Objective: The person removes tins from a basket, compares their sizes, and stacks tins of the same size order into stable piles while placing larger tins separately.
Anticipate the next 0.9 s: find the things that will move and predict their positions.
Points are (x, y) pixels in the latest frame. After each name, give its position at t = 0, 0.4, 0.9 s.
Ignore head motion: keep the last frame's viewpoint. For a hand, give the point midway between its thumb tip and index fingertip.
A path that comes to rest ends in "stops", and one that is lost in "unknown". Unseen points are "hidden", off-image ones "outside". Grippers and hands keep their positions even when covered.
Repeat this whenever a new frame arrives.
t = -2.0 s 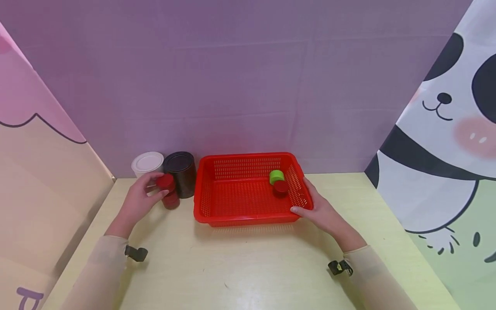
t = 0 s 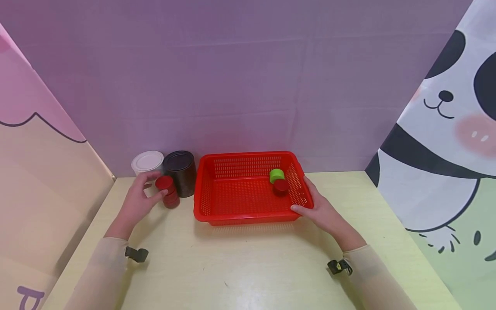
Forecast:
left hand: (176, 181) (183, 176) (218, 179)

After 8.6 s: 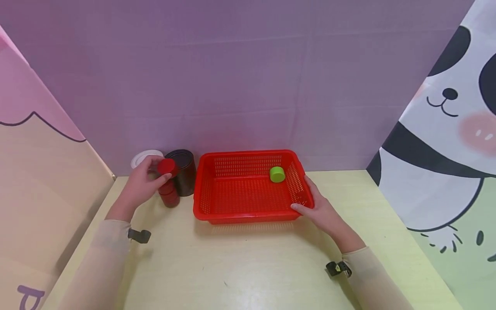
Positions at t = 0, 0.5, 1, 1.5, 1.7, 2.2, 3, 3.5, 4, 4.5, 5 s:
small red tin: (167, 169) (162, 170) (161, 174) stops
left hand: (179, 167) (176, 168) (174, 172) (173, 173) (174, 173) (173, 173) (172, 174) (175, 167) (215, 171) (248, 177) (271, 176)

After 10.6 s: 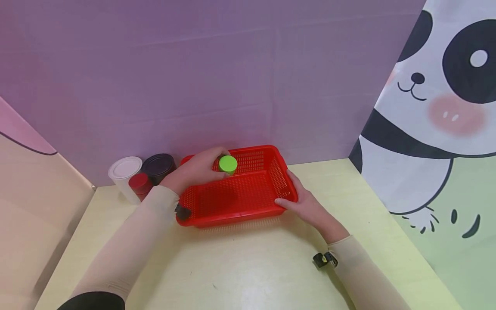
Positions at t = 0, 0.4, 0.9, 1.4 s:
small green tin: (228, 164) (203, 163) (176, 157) (149, 160)
left hand: (239, 169) (216, 167) (191, 159) (166, 161)

